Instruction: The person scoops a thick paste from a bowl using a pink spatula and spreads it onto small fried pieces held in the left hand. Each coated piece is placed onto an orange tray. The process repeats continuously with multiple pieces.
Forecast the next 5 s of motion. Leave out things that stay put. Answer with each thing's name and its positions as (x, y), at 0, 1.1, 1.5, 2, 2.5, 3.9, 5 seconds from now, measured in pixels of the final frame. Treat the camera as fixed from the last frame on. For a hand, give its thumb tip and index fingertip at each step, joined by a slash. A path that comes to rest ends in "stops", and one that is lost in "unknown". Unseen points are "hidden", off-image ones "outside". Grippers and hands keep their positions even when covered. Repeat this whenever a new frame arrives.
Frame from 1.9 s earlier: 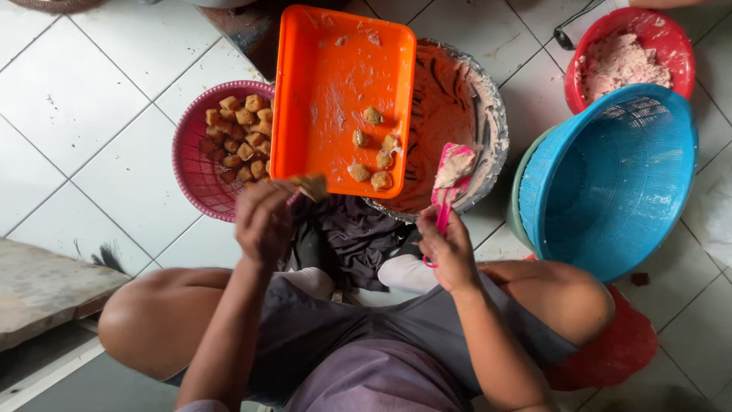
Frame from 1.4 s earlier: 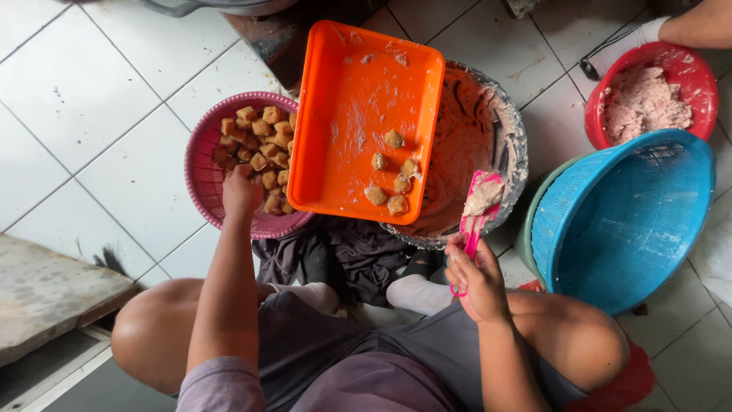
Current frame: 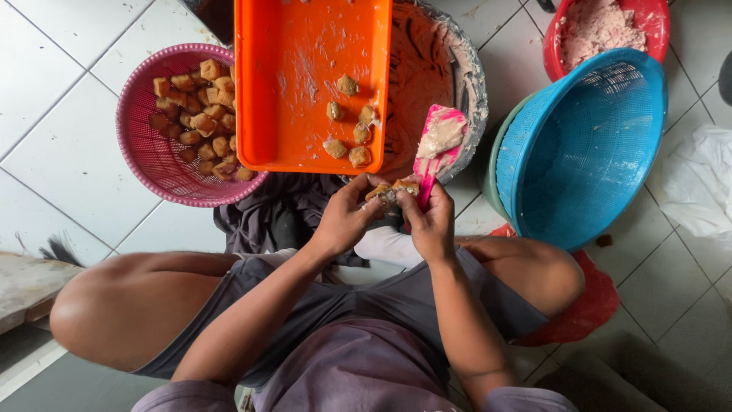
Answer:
pink spatula: (438, 143) (400, 190) (384, 205) (430, 172) (415, 151) (442, 175) (475, 166)
fried tofu piece: (391, 191) (386, 173) (358, 149) (335, 155) (340, 131) stops
left hand: (380, 199)/(383, 190) (377, 200)/(372, 171) (344, 169)/(345, 141) (337, 171)/(322, 155) (254, 134)/(209, 96) (216, 164)/(206, 150) (423, 228)/(416, 220)
right hand: (400, 192)/(402, 183) (406, 212)/(407, 207) (407, 227)/(408, 216) (440, 203)/(415, 207) (436, 158)/(429, 155) (449, 204)/(443, 203) (442, 210)/(444, 202)

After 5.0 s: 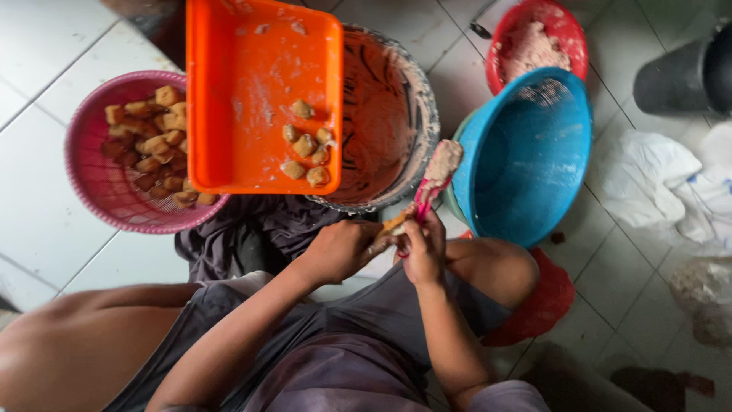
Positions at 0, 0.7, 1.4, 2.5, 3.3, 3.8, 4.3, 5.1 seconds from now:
pink spatula: (436, 177) (398, 189) (408, 184) (399, 169) (385, 204) (379, 221) (407, 231) (439, 88)
fried tofu piece: (392, 228) (384, 181) (365, 171) (309, 127) (321, 101) stops
left hand: (392, 239)/(385, 232) (384, 204)/(379, 171) (382, 191)/(372, 168) (311, 135)/(286, 101) (156, 188)/(135, 179) (136, 180)/(122, 177) (155, 176)/(125, 152) (327, 94)/(318, 87)
right hand: (409, 221)/(410, 213) (411, 211)/(393, 214) (425, 208)/(429, 204) (403, 200)/(385, 204) (388, 190)/(384, 191) (406, 225)/(399, 225) (413, 265)/(404, 269) (417, 177)/(425, 154)

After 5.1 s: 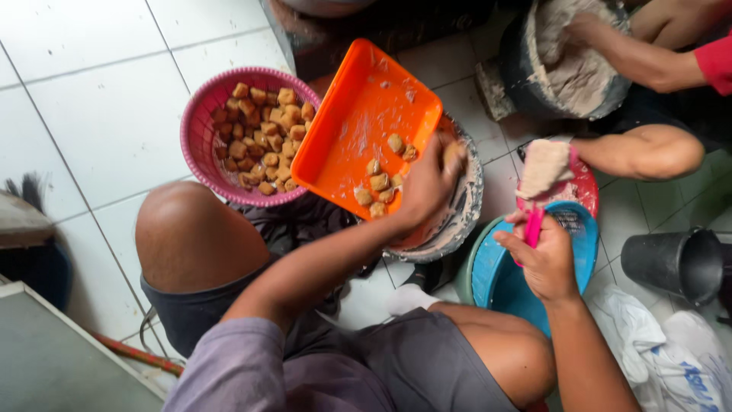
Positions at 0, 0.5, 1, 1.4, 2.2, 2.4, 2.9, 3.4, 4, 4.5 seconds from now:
pink spatula: (541, 181) (550, 192) (532, 207) (551, 210) (514, 224) (522, 221) (578, 207) (572, 208) (586, 230) (589, 218)
fried tofu piece: (454, 152) (499, 243) (497, 198) (544, 205) (534, 190) (527, 206) (425, 186) stops
left hand: (460, 155)/(450, 149) (502, 235)/(497, 246) (504, 193)/(497, 194) (534, 232)/(534, 172) (507, 195)/(554, 161) (518, 214)/(538, 166) (436, 192)/(433, 160) (280, 134)/(276, 132) (258, 136)/(245, 142) (328, 116)/(321, 112)
right hand: (500, 236)/(511, 222) (522, 240)/(519, 238) (541, 247)/(512, 239) (564, 246)/(566, 231) (543, 261)/(552, 248) (539, 263)/(529, 248) (588, 252)/(551, 255) (573, 253)/(547, 255) (584, 274)/(558, 272) (560, 256)/(549, 257)

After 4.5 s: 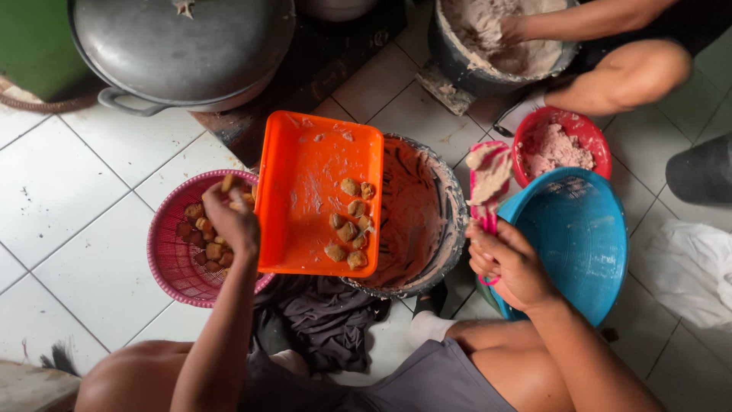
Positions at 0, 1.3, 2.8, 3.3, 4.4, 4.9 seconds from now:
pink spatula: (488, 181) (451, 190) (490, 182) (438, 236) (416, 288) (443, 226)
fried tofu piece: (230, 183) (412, 202) (336, 205) stops
left hand: (234, 188)/(227, 187) (426, 217)/(429, 216) (354, 207)/(343, 197) (333, 244)/(323, 236) (283, 284)/(284, 291) (210, 236)/(196, 231)
right hand: (478, 231)/(471, 235) (477, 232)/(451, 236) (507, 220)/(490, 217) (473, 247)/(467, 239) (443, 286)/(444, 294) (465, 258)/(459, 268)

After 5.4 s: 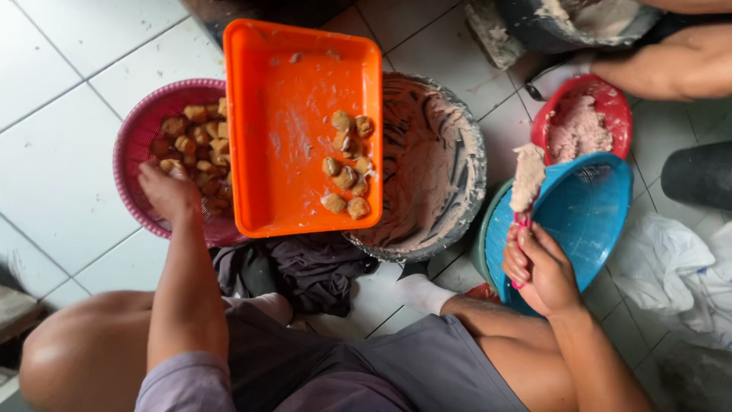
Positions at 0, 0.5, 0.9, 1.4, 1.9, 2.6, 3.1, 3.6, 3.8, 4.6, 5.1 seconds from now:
pink spatula: (526, 185) (492, 152) (545, 152) (508, 185) (536, 199) (499, 218) (501, 219) (535, 198) (528, 203) (568, 199) (565, 192)
fried tofu piece: (172, 167) (486, 204) (525, 217) (500, 199) (553, 230) (543, 205) (519, 218) (395, 157) (360, 167) (380, 148) (380, 148)
left hand: (176, 167)/(149, 163) (436, 190)/(430, 184) (465, 195)/(473, 183) (489, 177)/(488, 163) (511, 238)/(505, 161) (458, 201)/(487, 172) (471, 204)/(482, 162) (374, 156)/(376, 136) (357, 160)/(351, 143) (177, 166)/(142, 153) (154, 110)/(142, 111)
right hand: (525, 230)/(513, 236) (459, 221)/(467, 202) (509, 210)/(504, 202) (531, 226)/(498, 228) (556, 232)/(561, 220) (534, 252)/(538, 237) (536, 254)/(527, 244) (555, 239)/(525, 259) (550, 245)/(520, 266) (576, 235)/(544, 253) (562, 237)/(546, 257)

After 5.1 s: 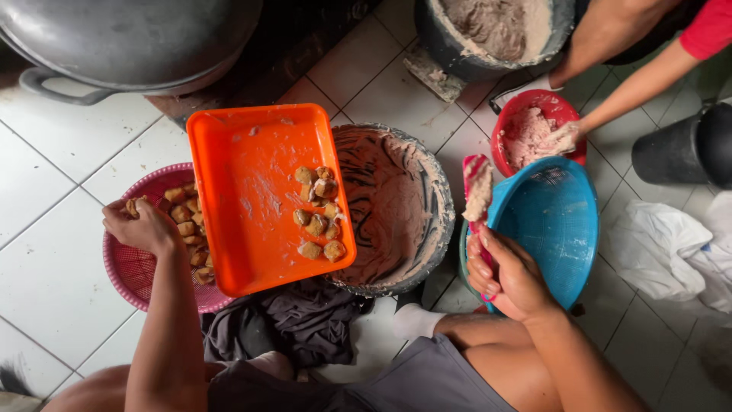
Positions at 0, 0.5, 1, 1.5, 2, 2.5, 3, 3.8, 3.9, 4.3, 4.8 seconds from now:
pink spatula: (477, 192) (455, 177) (447, 174) (434, 185) (432, 193) (444, 209) (405, 220) (429, 205) (423, 214) (412, 232) (409, 274)
fried tofu piece: (134, 207) (435, 228) (435, 240) (418, 220) (425, 231) (411, 214) (352, 197) (302, 183) (308, 164) (308, 164) hidden
left hand: (143, 201)/(134, 203) (418, 239)/(406, 233) (417, 238)/(420, 234) (410, 212)/(405, 207) (414, 230)/(415, 201) (423, 221)/(415, 184) (381, 208)/(377, 184) (314, 190)/(288, 168) (295, 191)/(268, 166) (197, 268)/(179, 264) (226, 280)/(215, 275)
right hand: (487, 233)/(479, 255) (419, 241)/(436, 233) (436, 234)/(434, 228) (455, 221)/(433, 228) (443, 224)/(435, 224) (470, 228)/(480, 216) (443, 245)/(446, 229) (456, 244)/(438, 255) (449, 248)/(435, 258) (437, 235)/(438, 235) (432, 271)/(425, 272)

